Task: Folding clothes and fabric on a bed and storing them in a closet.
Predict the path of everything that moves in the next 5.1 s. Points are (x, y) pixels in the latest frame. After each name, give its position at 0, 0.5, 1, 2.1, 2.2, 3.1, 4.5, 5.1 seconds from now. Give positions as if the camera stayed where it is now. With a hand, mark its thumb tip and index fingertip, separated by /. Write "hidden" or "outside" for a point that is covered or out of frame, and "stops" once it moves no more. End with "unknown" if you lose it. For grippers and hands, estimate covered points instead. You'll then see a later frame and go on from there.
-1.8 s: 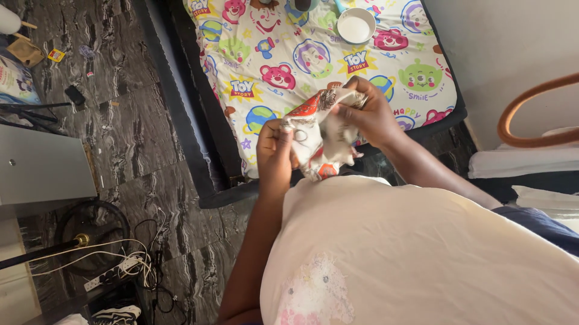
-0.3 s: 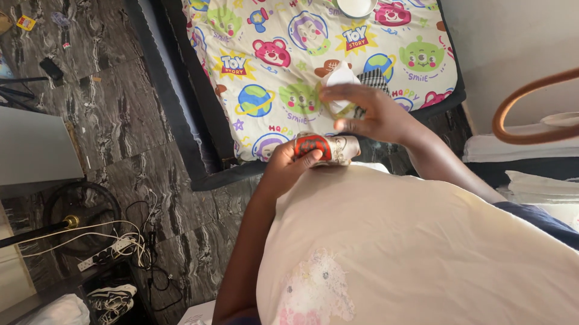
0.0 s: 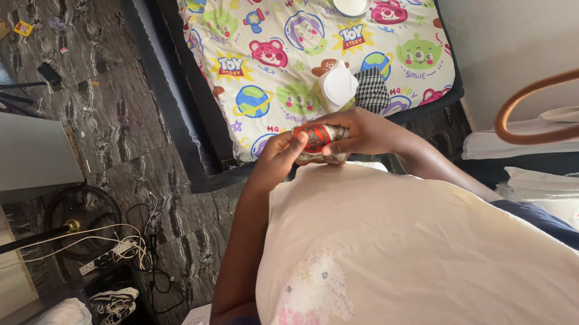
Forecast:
orange and cream patterned cloth: (320, 142) (332, 155) (341, 149) (422, 83) (420, 83) (396, 75) (385, 57) (385, 57)
stack of folded white and yellow clothes: (337, 87) (337, 87) (337, 87) (337, 87) (337, 87) (337, 87) (332, 95) (342, 114)
left hand: (304, 138)/(317, 140) (311, 181)/(317, 150) (322, 182)/(326, 172) (384, 114)/(381, 114) (386, 111)/(382, 112) (372, 106)/(358, 108) (329, 97)/(308, 104) (343, 117)/(326, 114)
right hand: (326, 161)/(306, 127) (341, 157)/(314, 135) (346, 170)/(327, 136) (405, 105)/(398, 102) (402, 105)/(399, 103) (381, 102)/(387, 95) (337, 95)/(340, 80) (350, 120)/(344, 100)

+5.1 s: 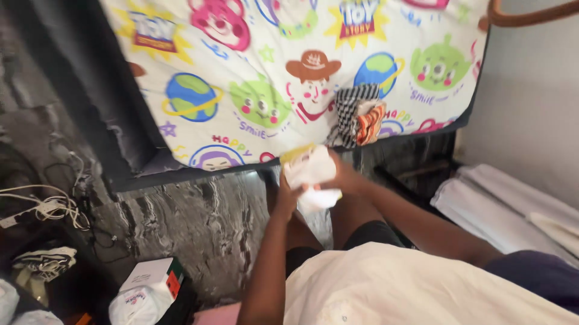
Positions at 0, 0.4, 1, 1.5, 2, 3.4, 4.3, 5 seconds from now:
stack of folded white and yellow clothes: (310, 173) (276, 293) outside outside outside outside outside outside
left hand: (308, 185)/(294, 162) (278, 291)/(255, 235) outside outside outside outside outside outside
right hand: (316, 189)/(320, 149) (300, 284)/(278, 209) outside outside outside outside outside outside

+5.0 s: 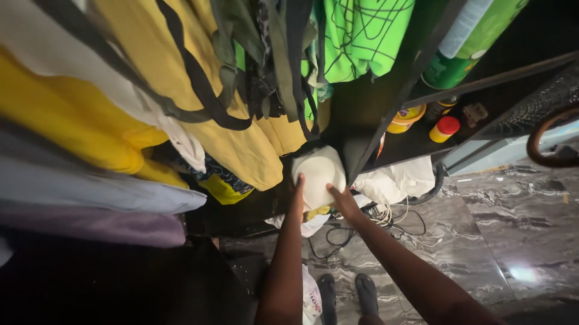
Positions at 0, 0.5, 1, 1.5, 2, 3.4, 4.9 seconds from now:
stack of folded white and yellow clothes: (318, 179) (313, 174) (317, 168) (321, 164) (326, 160) (284, 195) (284, 195)
left hand: (302, 175)/(297, 172) (307, 172)/(298, 173) (308, 175)/(301, 173) (311, 176)/(301, 170) (316, 179)/(304, 178) (409, 237)/(416, 239) outside
right hand: (329, 185)/(327, 180) (323, 188)/(324, 189) (312, 209)/(313, 184) (313, 210)/(311, 178) (328, 200)/(326, 185) (408, 263)/(409, 255) outside

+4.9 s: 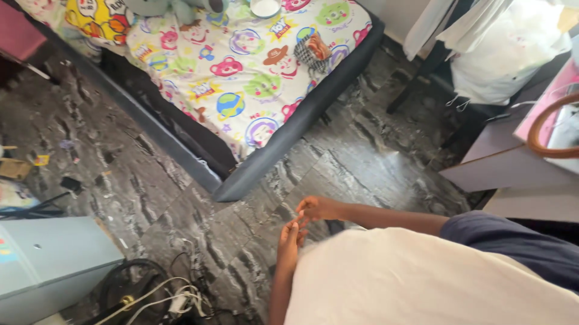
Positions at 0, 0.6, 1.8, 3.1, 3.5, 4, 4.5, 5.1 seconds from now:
orange and cream patterned cloth: (317, 47) (317, 47) (317, 47) (337, 66) (332, 94) (328, 180) (336, 256) (323, 314)
black and white checked cloth: (308, 54) (308, 54) (333, 52) (326, 68) (318, 100) (312, 197) (324, 280) outside
left hand: (293, 224)/(297, 219) (344, 141)/(345, 141) (342, 74)/(331, 81) (335, 76)/(325, 84) (326, 104)/(314, 116) (327, 190)/(315, 208) (337, 267)/(333, 287) outside
right hand: (301, 211)/(299, 209) (350, 141)/(346, 139) (355, 58)/(354, 60) (336, 66)/(330, 77) (326, 91)/(316, 101) (319, 180)/(305, 192) (325, 259)/(316, 270) (314, 307)/(303, 322)

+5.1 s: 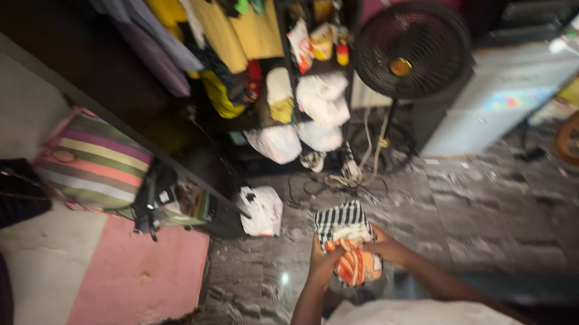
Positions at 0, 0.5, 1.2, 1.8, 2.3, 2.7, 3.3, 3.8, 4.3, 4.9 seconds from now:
orange and cream patterned cloth: (353, 257) (326, 242) (335, 236) (351, 205) (350, 188) (323, 178) (292, 145) (304, 139) (309, 178) (309, 178)
black and white checked cloth: (343, 230) (319, 218) (327, 217) (342, 189) (335, 174) (306, 169) (275, 153) (289, 148) (315, 185) (315, 185)
left hand: (343, 246)/(331, 228) (318, 232)/(315, 220) (323, 225)/(317, 214) (343, 206)/(344, 201) (343, 191)/(342, 185) (320, 177)/(316, 174) (290, 153)/(294, 151) (311, 152)/(303, 152) (326, 149)/(328, 146) (371, 225)/(375, 222)
right hand: (360, 247)/(356, 226) (335, 234)/(335, 216) (345, 230)/(342, 210) (359, 200)/(355, 185) (365, 186)/(360, 168) (355, 167)/(355, 168) (308, 175)/(302, 158) (313, 162)/(308, 149) (331, 164)/(326, 154) (372, 238)/(369, 233)

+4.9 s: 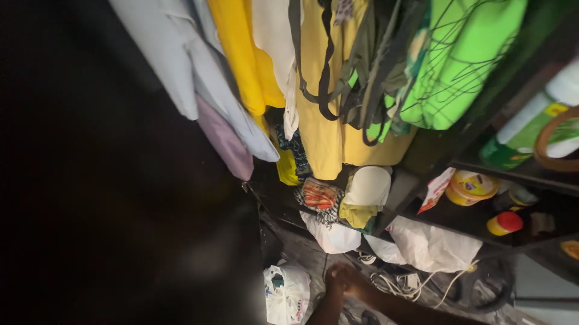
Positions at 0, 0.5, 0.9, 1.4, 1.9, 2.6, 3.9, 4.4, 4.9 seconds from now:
dark wooden closet door: (118, 199) (118, 199) (118, 199) (118, 199) (239, 158) (254, 137) (232, 104) (221, 110) (207, 119)
left hand: (338, 260)/(342, 260) (320, 310)/(328, 306) (254, 310)/(264, 298) (261, 317)/(261, 308) (215, 270)/(216, 251) (256, 246)/(251, 218) (288, 236)/(287, 208) (285, 224)/(282, 195) (282, 223)/(277, 196)
right hand: (335, 273)/(333, 268) (325, 323)/(317, 311) (299, 281)/(288, 278) (264, 317)/(259, 306) (213, 300)/(218, 255) (247, 251)/(252, 220) (283, 234)/(278, 206) (280, 223)/(278, 194) (277, 225)/(270, 196)

